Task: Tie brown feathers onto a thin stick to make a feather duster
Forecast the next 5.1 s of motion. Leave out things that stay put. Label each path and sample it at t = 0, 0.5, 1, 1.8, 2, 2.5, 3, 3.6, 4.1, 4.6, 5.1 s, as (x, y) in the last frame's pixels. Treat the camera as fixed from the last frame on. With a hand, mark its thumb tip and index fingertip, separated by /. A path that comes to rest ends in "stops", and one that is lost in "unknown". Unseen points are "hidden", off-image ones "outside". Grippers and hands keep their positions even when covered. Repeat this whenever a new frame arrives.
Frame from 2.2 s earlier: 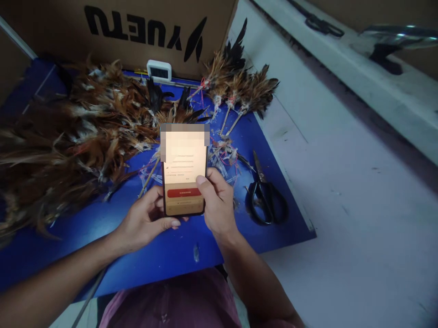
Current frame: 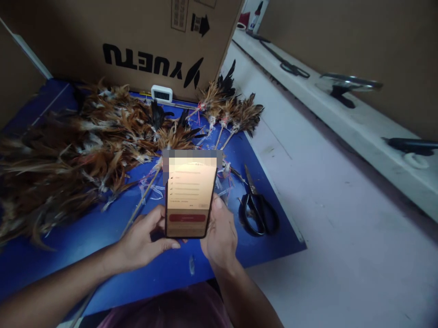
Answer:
black smartphone: (190, 198) (190, 201) (190, 201) (192, 201) (197, 200) (195, 198) (196, 197) (195, 195) (189, 190) stops
left hand: (178, 243)/(178, 224) (177, 245)/(178, 228) (175, 247)/(180, 227) (176, 249)/(178, 228) (177, 250)/(178, 231) (177, 249)/(179, 229) (179, 250)/(178, 229) (179, 251)/(179, 228) (181, 244)/(179, 217) stops

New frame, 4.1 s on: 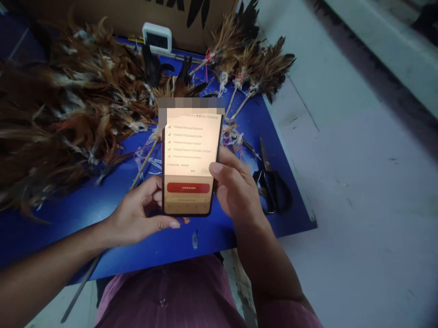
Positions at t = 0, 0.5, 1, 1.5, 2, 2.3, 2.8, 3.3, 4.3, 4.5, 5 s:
black smartphone: (190, 163) (189, 159) (190, 159) (190, 158) (193, 159) (192, 158) (191, 160) (188, 159) (185, 156) stops
right hand: (209, 162)/(193, 153) (208, 164)/(194, 150) (209, 169)/(195, 150) (204, 176)/(194, 152) (193, 171)/(194, 154) (206, 170)/(197, 155) (214, 166)/(195, 154) (211, 171)/(193, 148) (196, 188)/(191, 147) (193, 189)/(190, 147) (193, 192)/(192, 146)

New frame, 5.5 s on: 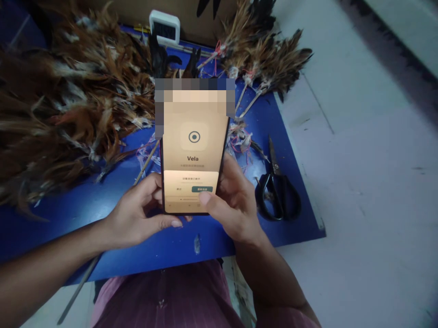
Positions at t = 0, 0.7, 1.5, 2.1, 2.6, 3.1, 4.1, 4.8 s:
black smartphone: (193, 157) (194, 157) (193, 157) (195, 160) (197, 163) (196, 167) stops
right hand: (200, 195)/(201, 149) (213, 186)/(201, 149) (213, 191)/(201, 154) (215, 186)/(204, 160) (216, 177)/(206, 165) (217, 178)/(205, 172) (221, 179)/(206, 172) (214, 177)/(205, 169)

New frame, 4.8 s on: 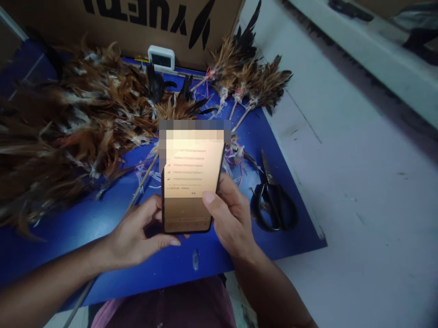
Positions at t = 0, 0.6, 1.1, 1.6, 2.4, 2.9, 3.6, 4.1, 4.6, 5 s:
black smartphone: (191, 182) (192, 180) (192, 181) (194, 178) (195, 179) (193, 179) (191, 182) (191, 183) (189, 181) (182, 175)
right hand: (206, 192)/(198, 184) (212, 193)/(199, 182) (210, 195)/(201, 186) (202, 195)/(198, 177) (205, 187)/(198, 183) (216, 186)/(199, 182) (223, 187)/(202, 188) (223, 188)/(204, 192) (221, 188)/(196, 182) (203, 206)/(187, 171)

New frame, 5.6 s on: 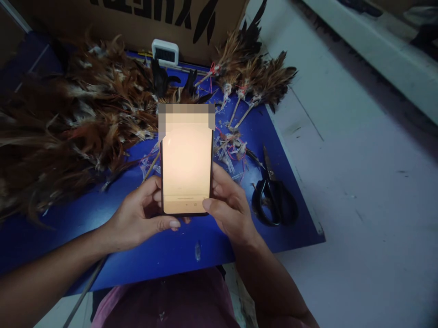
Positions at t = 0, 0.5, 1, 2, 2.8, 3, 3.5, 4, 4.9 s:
right hand: (201, 200)/(192, 161) (201, 196)/(193, 160) (205, 205)/(190, 159) (189, 217)/(193, 157) (192, 219)/(191, 160) (194, 212)/(193, 165) (199, 183)/(201, 174) (206, 181)/(202, 176) (218, 182)/(201, 171)

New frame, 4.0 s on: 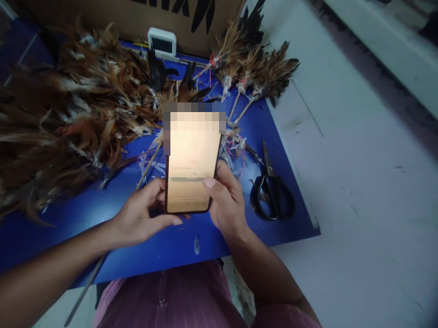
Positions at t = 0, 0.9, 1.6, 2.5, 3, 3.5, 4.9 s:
black smartphone: (192, 164) (192, 165) (193, 167) (194, 168) (194, 169) (197, 170) (200, 178)
right hand: (204, 178)/(201, 173) (217, 179)/(200, 168) (217, 179)/(202, 173) (217, 178)/(208, 181) (216, 180)/(204, 175) (215, 178)/(206, 176) (229, 165)/(206, 176)

